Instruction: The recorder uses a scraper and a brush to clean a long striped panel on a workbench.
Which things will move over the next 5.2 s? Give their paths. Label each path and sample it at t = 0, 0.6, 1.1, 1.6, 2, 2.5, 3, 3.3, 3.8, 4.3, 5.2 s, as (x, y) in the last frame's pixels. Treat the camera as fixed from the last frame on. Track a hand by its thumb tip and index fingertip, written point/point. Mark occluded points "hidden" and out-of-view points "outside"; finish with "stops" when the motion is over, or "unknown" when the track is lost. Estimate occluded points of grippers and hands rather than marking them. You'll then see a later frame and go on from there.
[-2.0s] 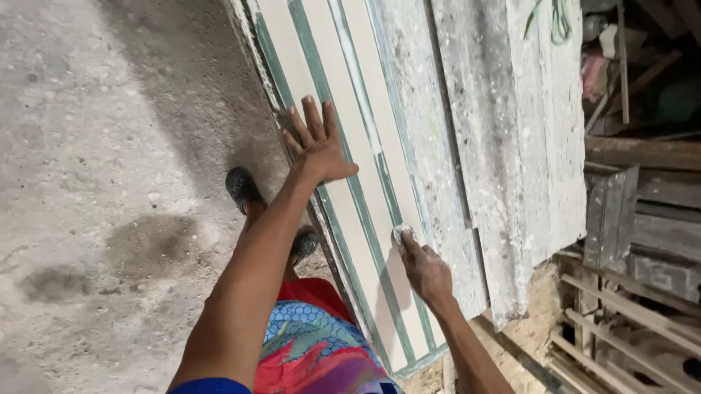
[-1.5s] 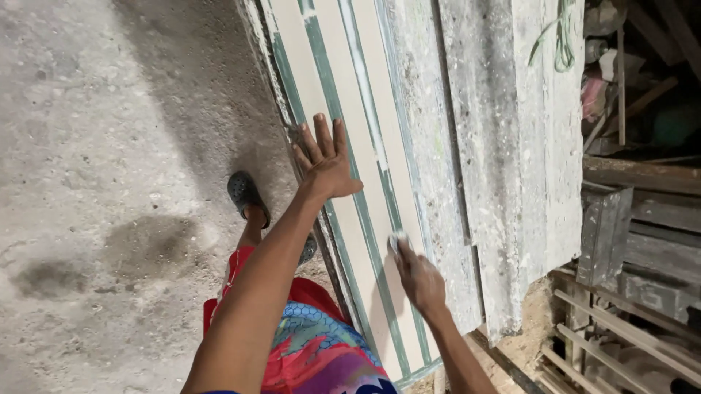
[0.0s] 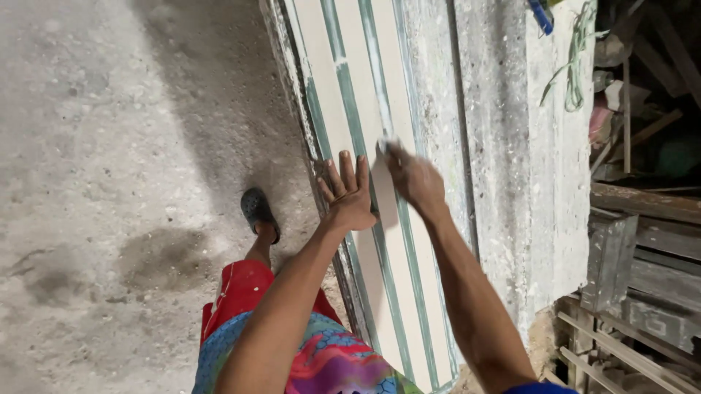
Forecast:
small whitish scraper pad: (386, 144) (381, 110) (384, 99) (373, 81) (383, 148) (399, 161) (405, 137) (399, 61) (406, 166) (384, 159) (382, 58)
left hand: (372, 213)/(361, 158) (377, 216)/(363, 165) (380, 223)/(366, 169) (377, 228)/(364, 177) (379, 236)/(368, 183) (367, 182)/(353, 139) (378, 166)/(358, 99) (381, 168)/(361, 100) (377, 172)/(358, 102) (373, 176)/(352, 105) (372, 174)/(350, 116)
right hand: (385, 157)/(387, 147) (380, 123)/(377, 116) (382, 113)/(382, 100) (374, 95)/(370, 87) (381, 163)/(384, 154) (397, 173)/(399, 163) (403, 153)/(402, 145) (397, 73)/(397, 62) (407, 181)/(405, 171) (381, 172)/(383, 164) (378, 71)/(379, 64)

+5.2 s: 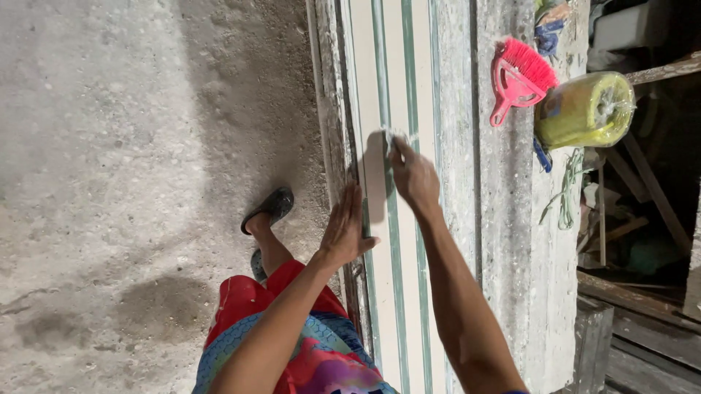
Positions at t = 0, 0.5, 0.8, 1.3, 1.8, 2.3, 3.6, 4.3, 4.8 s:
small whitish scraper pad: (393, 137) (386, 168) (386, 229) (386, 225) (388, 153) (374, 131) (375, 198) (361, 101) (368, 127)
left hand: (381, 241)/(360, 185) (360, 208)/(360, 171) (362, 212)/(360, 176) (363, 215)/(363, 183) (363, 208)/(360, 179) (376, 206)/(363, 175) (361, 222)/(351, 173) (381, 223)/(354, 181) (388, 227)/(363, 185)
right hand: (389, 151)/(390, 140) (379, 184)/(379, 168) (379, 249)/(379, 227) (381, 247)/(382, 225) (382, 170)/(384, 150) (372, 148)/(372, 134) (371, 216)/(372, 198) (353, 119)/(351, 99) (360, 141)/(361, 130)

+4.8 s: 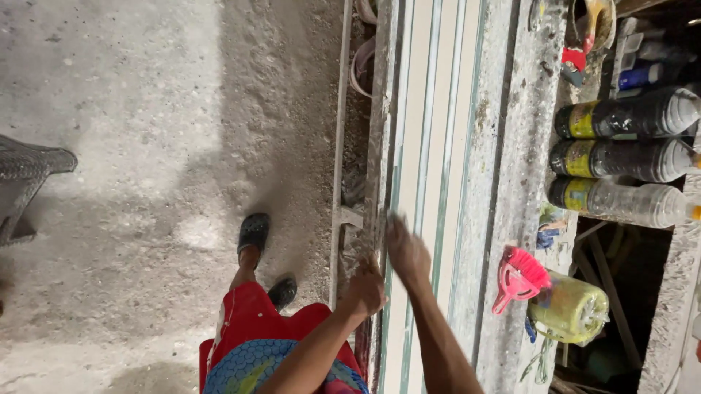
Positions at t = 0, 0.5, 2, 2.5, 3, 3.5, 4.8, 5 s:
small whitish scraper pad: (394, 218) (404, 281) (423, 391) (413, 352) (417, 241) (424, 209) (454, 375) (463, 392)
left hand: (388, 300)/(371, 256) (379, 283)/(385, 251) (409, 267)/(380, 239) (405, 244)/(374, 216) (396, 229)/(375, 210) (401, 227)/(381, 206) (421, 249)/(381, 208) (422, 246)/(394, 215)
right hand: (387, 229)/(386, 217) (396, 299)/(401, 278) outside/(417, 390) (407, 371)/(409, 352) (411, 253)/(410, 237) (419, 221)/(414, 209) (451, 390)/(454, 372) outside/(464, 393)

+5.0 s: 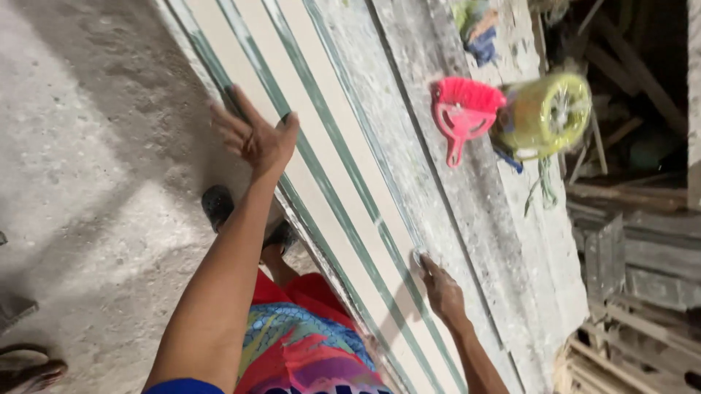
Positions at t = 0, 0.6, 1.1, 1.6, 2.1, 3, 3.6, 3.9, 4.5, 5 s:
small whitish scraper pad: (419, 255) (402, 201) (360, 120) (347, 88) (364, 121) (315, 5) outside (296, 61) (301, 63) (284, 79)
left hand: (292, 111)/(231, 84) (329, 147)/(264, 92) (331, 156)/(264, 93) (340, 160)/(278, 95) (341, 159)/(282, 97) (347, 159)/(297, 102) (355, 167)/(302, 109) (353, 175)/(305, 117) (302, 157)/(296, 134) outside
right hand: (422, 274)/(422, 256) (405, 214)/(400, 199) (365, 132)/(357, 115) (353, 107)/(349, 90) (368, 135)/(366, 123) (318, 17)/(313, 7) (252, 14)/outside (298, 83)/(296, 67) (301, 84)/(301, 69) (276, 98)/(279, 87)

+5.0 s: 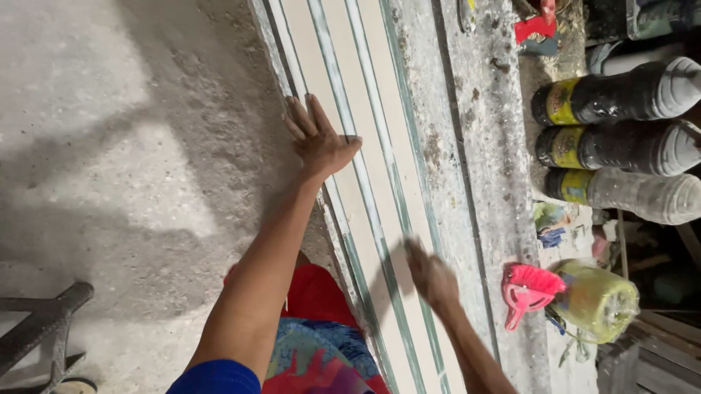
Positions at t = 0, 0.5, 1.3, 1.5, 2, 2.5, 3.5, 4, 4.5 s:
small whitish scraper pad: (411, 242) (399, 213) (387, 111) (390, 162) (368, 82) (373, 100) (372, 78) (372, 101) (394, 162)
left hand: (358, 136)/(310, 94) (356, 149)/(308, 91) (359, 156)/(311, 104) (356, 156)/(310, 107) (360, 161)/(312, 109) (362, 162)/(315, 113) (365, 162)/(318, 114) (365, 159)/(318, 115) (362, 155)/(312, 105)
right hand: (405, 258)/(403, 243) (391, 224)/(391, 209) (377, 132)/(380, 120) (385, 171)/(386, 164) (368, 100)/(364, 87) (365, 115)/(367, 105) (368, 90)/(364, 79) (365, 103)/(366, 91) (388, 174)/(386, 162)

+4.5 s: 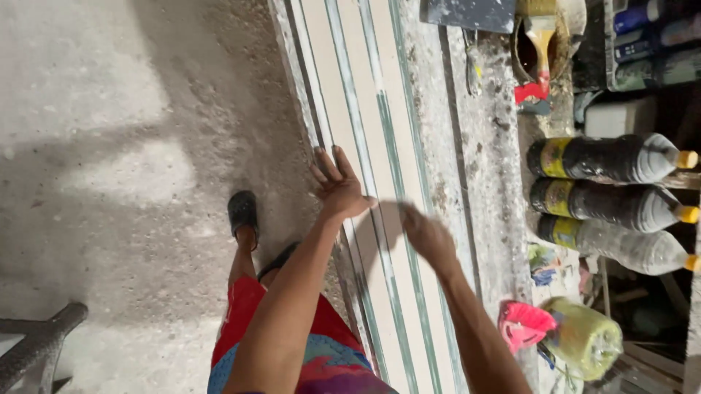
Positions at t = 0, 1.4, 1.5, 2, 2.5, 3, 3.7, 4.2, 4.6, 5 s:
small whitish scraper pad: (406, 208) (381, 262) (386, 291) (381, 288) (384, 213) (378, 192) (371, 213) (378, 136) (373, 144) (372, 183)
left hand: (377, 198)/(336, 148) (370, 194)/(346, 147) (372, 192)/(348, 146) (375, 189)/(350, 144) (373, 187)/(350, 146) (371, 178)/(344, 143) (365, 174)/(339, 140) (368, 181)/(342, 144) (369, 182)/(343, 144) (364, 178)/(341, 141)
right hand: (400, 219)/(398, 207) (379, 279)/(381, 265) (384, 305)/(383, 290) (380, 306)/(382, 288) (379, 232)/(383, 218) (368, 214)/(371, 203) (365, 228)/(368, 213) (365, 150)/(368, 138) (360, 157)/(365, 146) (362, 196)/(367, 184)

